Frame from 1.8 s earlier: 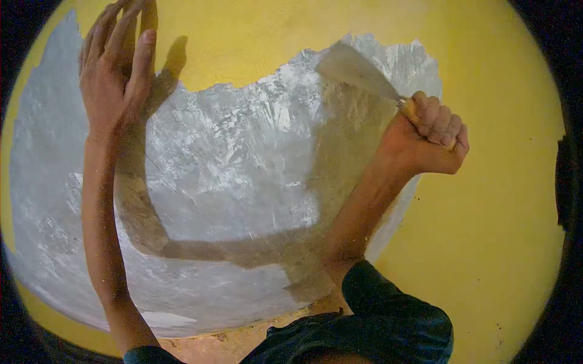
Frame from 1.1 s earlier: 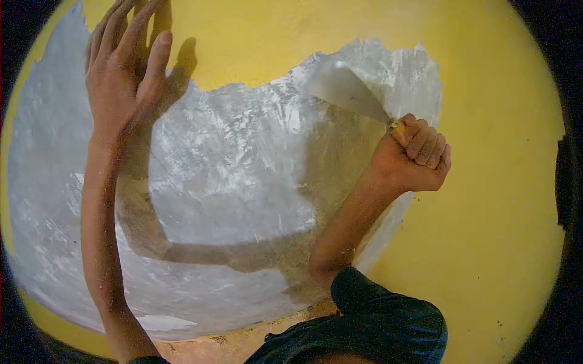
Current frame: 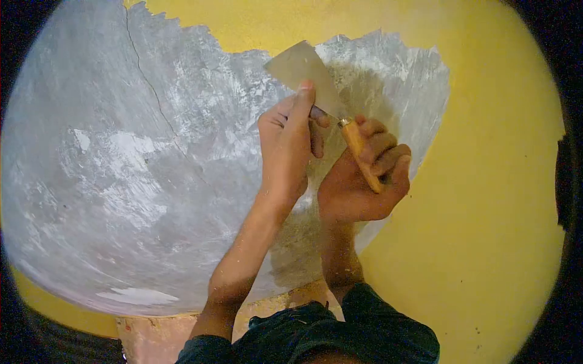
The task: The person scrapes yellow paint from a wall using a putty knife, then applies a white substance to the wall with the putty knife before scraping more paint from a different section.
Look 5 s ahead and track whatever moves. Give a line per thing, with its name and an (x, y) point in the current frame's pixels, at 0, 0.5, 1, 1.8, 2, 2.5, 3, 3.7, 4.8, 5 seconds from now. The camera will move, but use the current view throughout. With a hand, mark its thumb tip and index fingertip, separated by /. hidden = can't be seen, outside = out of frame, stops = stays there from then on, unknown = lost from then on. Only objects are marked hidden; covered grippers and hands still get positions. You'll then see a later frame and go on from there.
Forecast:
putty knife with wooden handle: (333, 110) (320, 136) (325, 144) (307, 142) (295, 131) (282, 148) (257, 158) (286, 142) (252, 136) (234, 90)
left hand: (303, 86)/(325, 123) (298, 97)/(300, 141) (301, 87)/(301, 134) (282, 79)/(290, 131) (268, 74)/(277, 128) (251, 70)/(257, 127) (230, 74)/(243, 122) (256, 66)/(262, 114) (220, 48)/(231, 97) (208, 38)/(229, 81)
right hand: (410, 163)/(382, 173) (343, 172)/(319, 163) (341, 169)/(317, 169) (331, 176)/(304, 178) (329, 195)/(301, 195) (296, 178)/(272, 173) (272, 186)/(249, 192) (300, 180)/(276, 173) (264, 177)/(234, 174) (259, 187)/(232, 194)

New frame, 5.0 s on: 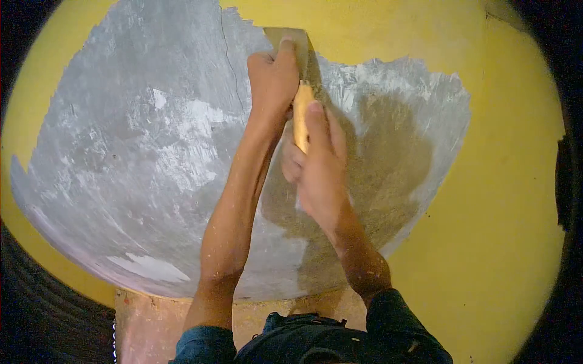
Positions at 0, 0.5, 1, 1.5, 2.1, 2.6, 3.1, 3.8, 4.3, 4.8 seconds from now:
putty knife with wooden handle: (303, 84) (289, 98) (300, 112) (283, 89) (270, 77) (264, 108) (264, 84) (263, 90) (256, 65) (261, 71)
left hand: (286, 47)/(295, 80) (276, 56)/(286, 91) (282, 46)/(287, 82) (271, 49)/(276, 82) (259, 42)/(266, 66) (247, 53)/(254, 83) (248, 35)/(259, 66) (252, 35)/(259, 64) (250, 29)/(255, 51) (248, 27)/(255, 52)
right hand: (315, 137)/(294, 145) (306, 124)/(288, 138) (311, 128)/(291, 143) (294, 120)/(283, 125) (278, 104)/(267, 107) (265, 123)/(247, 124) (259, 96)/(259, 87) (268, 105)/(254, 108) (263, 83)/(257, 83) (264, 83)/(254, 86)

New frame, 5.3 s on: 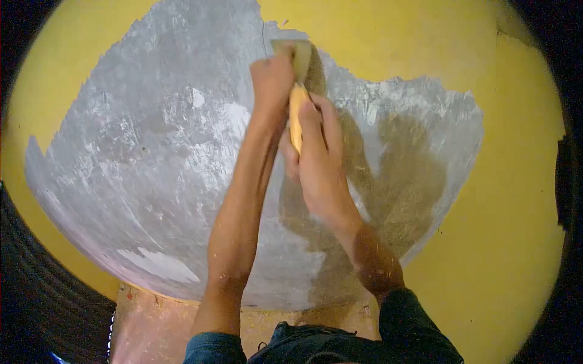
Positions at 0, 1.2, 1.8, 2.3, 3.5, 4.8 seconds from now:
putty knife with wooden handle: (299, 86) (293, 79) (295, 71) (271, 63) (257, 47) (290, 45)
left hand: (288, 43)/(293, 62) (284, 35)/(289, 61) (287, 26)/(291, 49) (266, 32)/(271, 50) (254, 23)/(260, 32) (166, 1)/outside
right hand: (306, 95)/(294, 93) (303, 93)/(292, 89) (307, 79)/(289, 79) (267, 92)/(271, 83) (259, 67)/(258, 66) (300, 72)/(303, 56)

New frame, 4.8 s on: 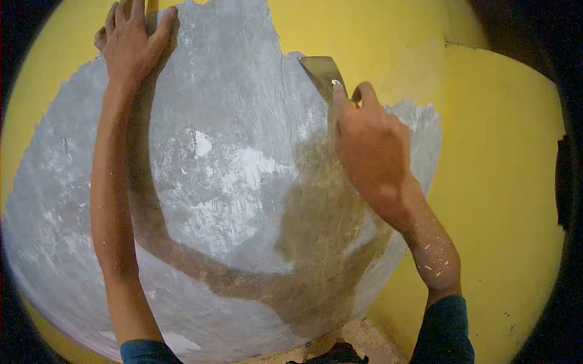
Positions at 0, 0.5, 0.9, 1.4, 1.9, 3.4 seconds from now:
putty knife with wooden handle: (335, 83) (328, 76) (327, 75) (324, 82) (326, 91) (332, 88)
right hand: (349, 111)/(349, 95) (333, 116)/(332, 105) (338, 118)/(331, 96) (336, 120)/(324, 96) (342, 132)/(326, 106) (336, 119)/(329, 98)

